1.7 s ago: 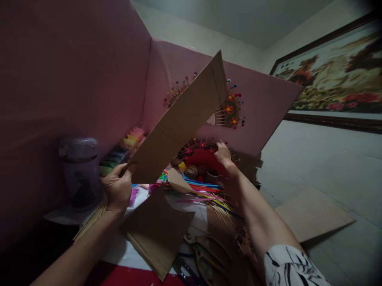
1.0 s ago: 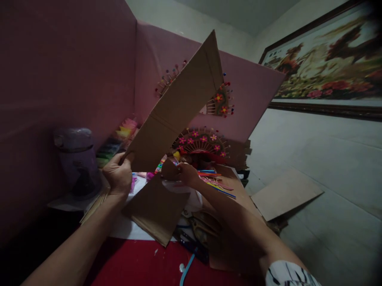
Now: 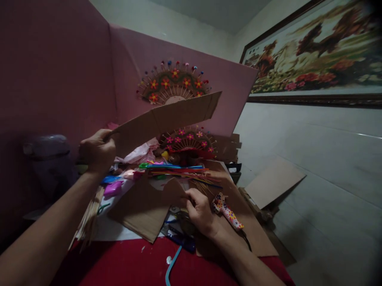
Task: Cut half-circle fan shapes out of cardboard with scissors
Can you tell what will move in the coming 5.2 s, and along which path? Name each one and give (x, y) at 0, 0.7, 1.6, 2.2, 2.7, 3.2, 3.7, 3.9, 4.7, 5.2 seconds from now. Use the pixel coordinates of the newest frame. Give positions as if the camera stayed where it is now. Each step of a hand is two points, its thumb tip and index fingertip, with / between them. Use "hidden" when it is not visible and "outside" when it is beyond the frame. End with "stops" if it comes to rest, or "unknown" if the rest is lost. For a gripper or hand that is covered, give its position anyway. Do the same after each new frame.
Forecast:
long cardboard sheet: (161, 121) (172, 151) (169, 148) (166, 156) (162, 158) stops
cardboard half-circle: (174, 192) (175, 195) (176, 197) (176, 197) (178, 195) (187, 188) (201, 183) (201, 184) (189, 190) (181, 182)
cardboard piece with curved notch: (141, 210) (141, 210) (141, 210) (141, 210) (142, 211) (133, 216) (154, 184) (166, 175) (178, 185) (176, 186)
left hand: (118, 136)/(114, 131) (136, 155)/(137, 150) (130, 156)/(135, 153) (130, 171)/(136, 168) (145, 187)/(137, 181) (139, 190)/(136, 193) (148, 169)/(146, 167) (153, 163)/(151, 162) (178, 190)/(176, 186) (172, 186)/(172, 180)
right hand: (185, 199)/(182, 201) (185, 202)/(182, 204) (185, 204)/(182, 206) (186, 204)/(183, 205) (188, 202)/(186, 203) (194, 190)/(192, 192) (206, 184)/(205, 182) (203, 184)/(203, 182) (187, 193)/(178, 208) (198, 185)/(194, 192)

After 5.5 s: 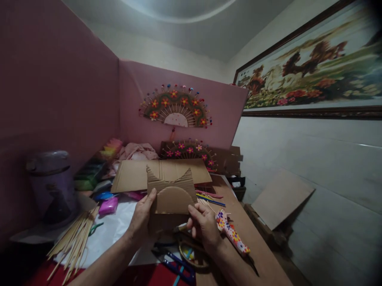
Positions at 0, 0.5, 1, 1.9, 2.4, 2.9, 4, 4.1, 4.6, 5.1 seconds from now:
cardboard half-circle: (174, 201) (173, 204) (185, 197) (179, 195) (175, 191) (191, 171) (173, 196) (173, 200) stops
cardboard piece with curved notch: (170, 200) (168, 198) (168, 196) (167, 196) (166, 195) (169, 200) (170, 203) (171, 206) (174, 207) (174, 210)
left hand: (160, 189)/(166, 194) (156, 186)/(162, 190) (161, 191)/(161, 190) (156, 189)/(163, 186) (154, 188)/(163, 184) (153, 190)/(162, 188) (166, 196)/(166, 191) (166, 196)/(167, 191) (162, 195)/(164, 191) (161, 192)/(164, 192)
right hand: (190, 203)/(192, 214) (190, 204)/(193, 214) (202, 196)/(202, 201) (196, 187)/(200, 192) (191, 188)/(196, 192) (202, 184)/(207, 186) (196, 190)/(194, 189) (189, 197)/(188, 194) (190, 200)/(189, 193) (190, 203)/(187, 198)

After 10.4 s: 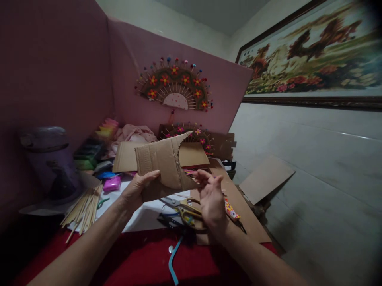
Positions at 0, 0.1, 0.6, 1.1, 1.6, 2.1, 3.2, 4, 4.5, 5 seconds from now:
cardboard half-circle: (167, 167) (171, 170) (185, 166) (171, 164) (177, 171) (185, 153) (143, 168) (141, 167) (139, 166) (135, 165)
cardboard piece with curved notch: (161, 165) (166, 170) (177, 164) (168, 161) (174, 169) (185, 151) (147, 163) (145, 162) (142, 162) (137, 159)
large gold-handled scissors: (186, 211) (186, 211) (186, 211) (186, 211) (186, 211) (186, 211) (185, 210) (188, 205) (178, 202) (180, 199)
dark blue small snips: (178, 225) (178, 225) (178, 225) (178, 225) (178, 225) (178, 225) (178, 225) (178, 225) (178, 225) (169, 221)
left hand: (162, 173)/(162, 165) (164, 176)/(164, 166) (148, 164)/(164, 164) (167, 177)/(168, 171) (168, 181)/(171, 179) (155, 177)/(172, 167) (154, 166)/(151, 162) (151, 165)/(150, 161) (149, 164)/(148, 160) (146, 161)/(143, 157)

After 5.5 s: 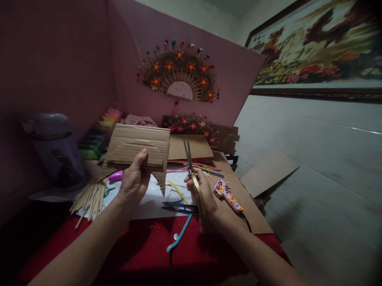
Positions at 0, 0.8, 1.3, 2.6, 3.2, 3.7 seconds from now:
cardboard half-circle: (136, 155) (134, 155) (132, 155) (121, 152) stops
cardboard piece with curved notch: (138, 150) (135, 150) (133, 150) (123, 148) stops
large gold-handled scissors: (193, 176) (196, 185) (199, 173) (172, 184) (174, 206) (176, 211)
dark blue small snips: (181, 207) (178, 196) (179, 196) hidden (174, 184) (175, 184)
bent light blue pipe cleaner: (180, 236) (175, 234) (160, 208) hidden (148, 178) (148, 178)
left hand: (148, 151)/(141, 147) (145, 151)/(140, 145) (142, 150)/(137, 144) (133, 146)/(130, 139) stops
right hand: (187, 179)/(188, 175) (193, 183)/(190, 191) (189, 179)/(193, 172) (180, 185)/(171, 180) (173, 218)/(173, 203) (184, 178)/(184, 183)

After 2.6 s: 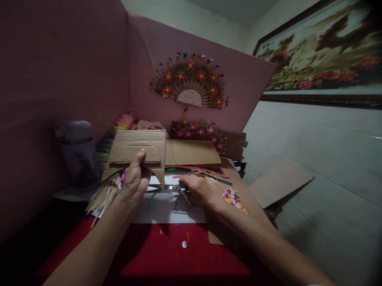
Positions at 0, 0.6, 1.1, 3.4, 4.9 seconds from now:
cardboard half-circle: (135, 156) (138, 155) (137, 155) (147, 156) (146, 156)
cardboard piece with curved notch: (137, 152) (139, 151) (139, 151) (154, 149) (148, 152)
large gold-handled scissors: (181, 189) (183, 211) (184, 217) (184, 217) (196, 192)
left hand: (146, 150)/(143, 144) (148, 151)/(144, 143) (148, 151)/(143, 144) (156, 154)/(159, 151) (155, 153)/(153, 149)
right hand: (189, 190)/(179, 184) (181, 223)/(182, 208) (192, 183)/(192, 188) (177, 188)/(178, 193) (192, 186)/(187, 196)

